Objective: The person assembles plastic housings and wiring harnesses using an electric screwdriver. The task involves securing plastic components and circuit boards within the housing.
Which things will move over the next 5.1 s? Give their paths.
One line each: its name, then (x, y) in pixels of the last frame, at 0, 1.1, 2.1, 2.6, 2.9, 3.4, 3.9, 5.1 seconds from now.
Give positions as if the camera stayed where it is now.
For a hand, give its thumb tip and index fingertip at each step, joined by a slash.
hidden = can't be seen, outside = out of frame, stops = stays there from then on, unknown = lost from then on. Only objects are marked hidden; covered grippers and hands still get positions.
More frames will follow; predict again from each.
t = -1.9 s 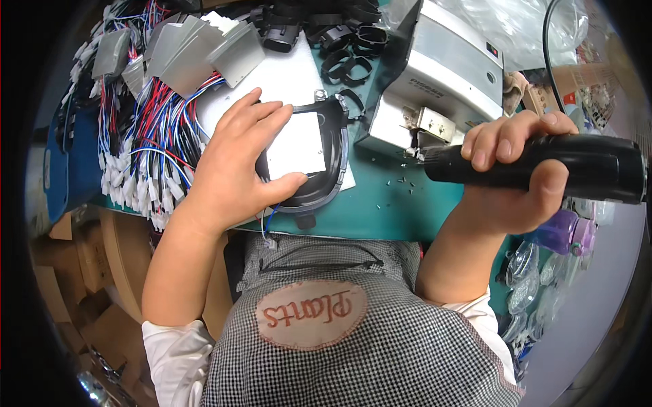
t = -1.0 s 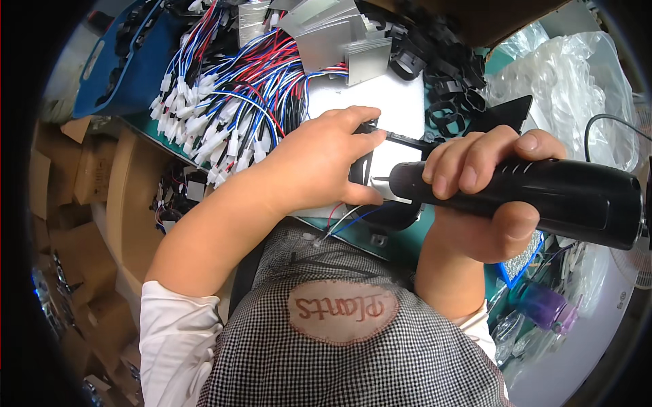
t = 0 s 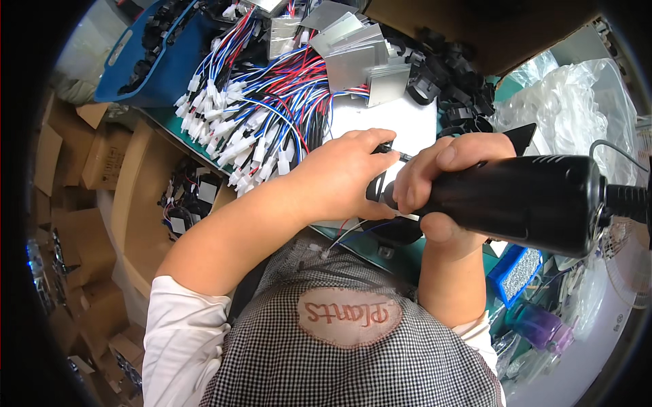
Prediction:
black electric screwdriver: (494, 198) (550, 256) (541, 236) (532, 234) (540, 234) (509, 236) (508, 219) (555, 308)
black housing with wired metal board: (397, 190) (420, 181) hidden hidden hidden hidden hidden hidden
left hand: (384, 210)/(394, 157) (394, 200)/(410, 138) (154, 212)/(164, 208) (323, 10)/outside (423, 0)/outside outside outside (524, 124)/(529, 116)
right hand: (408, 233)/(454, 155) (559, 294)/(574, 213) (577, 258)/(574, 210) (543, 252)/(539, 209) (538, 251)/(532, 210) (485, 241)/(489, 214) (499, 234)/(491, 187) (519, 340)/(562, 293)

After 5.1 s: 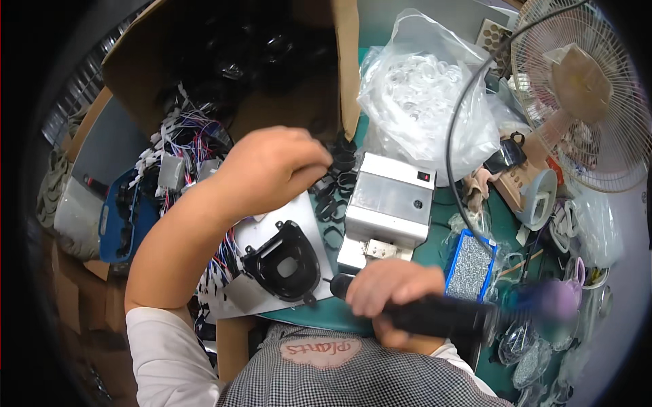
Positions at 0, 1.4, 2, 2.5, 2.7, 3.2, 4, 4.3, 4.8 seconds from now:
black electric screwdriver: (418, 310) (437, 285) (420, 281) (406, 272) (403, 275) (400, 271) (397, 269) stops
clear plastic lens: hidden hidden (310, 227) (295, 246) (291, 248) (279, 251) (260, 257) (286, 265) (294, 263)
left hand: (318, 175)/(322, 164) (424, 69)/(405, 63) (288, 200)/(301, 184) (296, 259)/(292, 239) (307, 257)/(297, 233) (304, 256)/(292, 233) (259, 255)/(258, 246) (285, 264)/(279, 255) (292, 272)/(290, 262)
right hand: (386, 354)/(404, 294) (409, 320)/(416, 266) (425, 315)/(426, 255) (445, 301)/(431, 236) (434, 309)/(427, 241) (429, 304)/(421, 240) (431, 299)/(417, 233) (434, 299)/(421, 233) (432, 299)/(417, 227)

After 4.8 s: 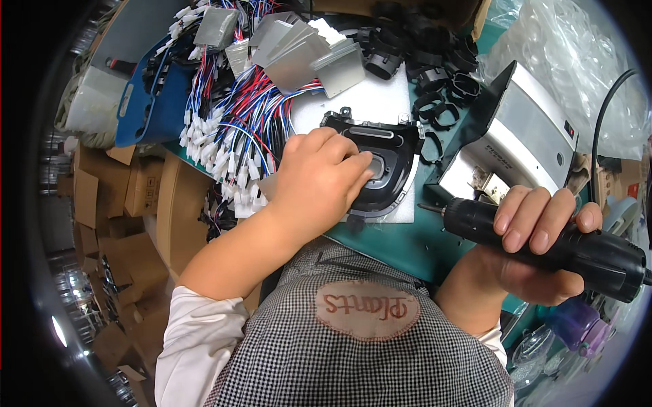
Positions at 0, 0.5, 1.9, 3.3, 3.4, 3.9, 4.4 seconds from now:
black electric screwdriver: (545, 242) (550, 238) (543, 234) (536, 231) (537, 230) (538, 226) (541, 246)
black plastic ring: (382, 61) (382, 61) (369, 170) stops
metal-backed circuit board with wires: (269, 187) (269, 187) (269, 187) (269, 187) (258, 184) (186, 166) (113, 122)
left hand: (363, 179)/(366, 165) (368, 109)/(379, 88) (346, 188)/(353, 179) (253, 174)/(284, 145) (276, 201)/(311, 187) (172, 167)/(174, 154) (95, 145)/(110, 84)
right hand: (572, 313)/(595, 209) (573, 302)/(588, 206) (569, 297)/(583, 201) (567, 283)/(578, 194) (565, 282)/(578, 193) (564, 277)/(575, 188) (562, 299)/(582, 207)

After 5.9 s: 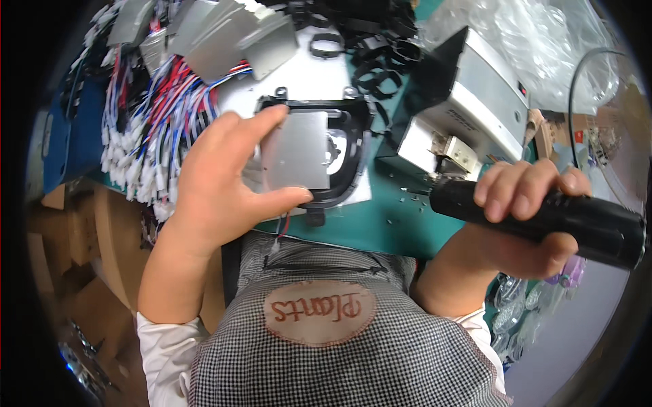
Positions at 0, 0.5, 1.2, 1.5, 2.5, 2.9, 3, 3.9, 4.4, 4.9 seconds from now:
black electric screwdriver: (540, 216) (499, 186) (460, 156) (466, 153) (543, 201) (487, 198) (479, 194) (238, 140) (393, 172) (517, 199)
black plastic housing: (316, 155) (322, 152) (323, 149) (324, 150) (326, 158) (324, 158) (327, 155) (318, 158) (308, 165) (125, 243)
metal-backed circuit board with wires: (296, 151) (314, 143) (316, 142) (320, 143) (320, 147) (318, 147) (321, 146) (306, 144) (305, 158) hidden
left hand: (291, 197)/(281, 115) (312, 172)/(307, 111) (318, 174)/(311, 114) (319, 176)/(316, 111) (306, 173)/(308, 112) (304, 187)/(300, 109) (305, 185)/(300, 110) (309, 183)/(305, 117) (304, 189)/(284, 124) (126, 255)/(127, 249)
right hand: (565, 270)/(578, 172) (547, 285)/(559, 132) (454, 271)/(476, 94) (412, 250)/(444, 101) (581, 232)/(577, 162) (557, 295)/(559, 140) (556, 298)/(553, 127) (214, 232)/(242, 83) (450, 277)/(457, 54) (594, 264)/(585, 149)

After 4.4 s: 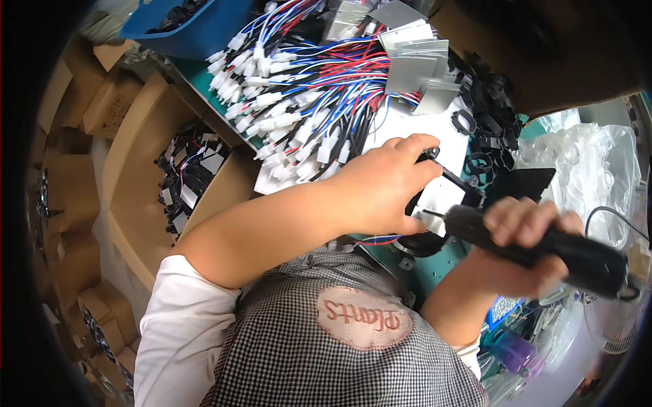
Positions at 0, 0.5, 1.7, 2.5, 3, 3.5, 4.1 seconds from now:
black electric screwdriver: (538, 247) (550, 282) (538, 267) (504, 259) (513, 268) (559, 287) (554, 332)
black plastic housing: (432, 207) (165, 147) hidden hidden hidden hidden hidden
left hand: (415, 220)/(434, 167) (159, 159)/(161, 154) outside outside unknown
right hand: (557, 285)/(571, 217) (576, 322)/(587, 270) (526, 279)/(532, 244) (482, 272)/(490, 236) (486, 281)/(504, 246) (568, 313)/(570, 275) (531, 342)/(564, 323)

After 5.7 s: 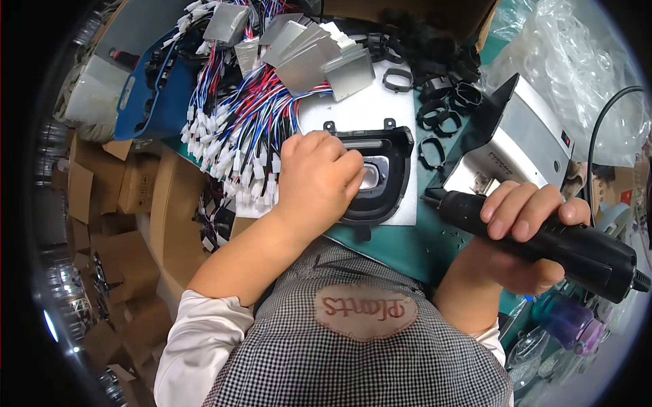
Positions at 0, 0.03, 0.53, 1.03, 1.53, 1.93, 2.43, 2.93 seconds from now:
black electric screwdriver: (538, 238) (537, 237) (541, 233) (551, 230) (542, 220) (531, 219) (529, 216) (538, 226)
black plastic ring: (397, 79) (397, 79) (397, 79) (405, 79) (358, 151) (364, 174) stops
left hand: (357, 174)/(356, 165) (357, 175)/(356, 166) (375, 152)/(383, 130) (397, 92)/(391, 83) (349, 174)/(345, 164) (349, 195)/(350, 188) (347, 190)/(346, 182) (317, 118)/(333, 88)
right hand: (553, 296)/(572, 202) (553, 297)/(573, 203) (554, 291)/(570, 203) (553, 280)/(566, 196) (557, 271)/(569, 185) (556, 279)/(569, 185) (557, 274)/(571, 181) (551, 270)/(562, 191)

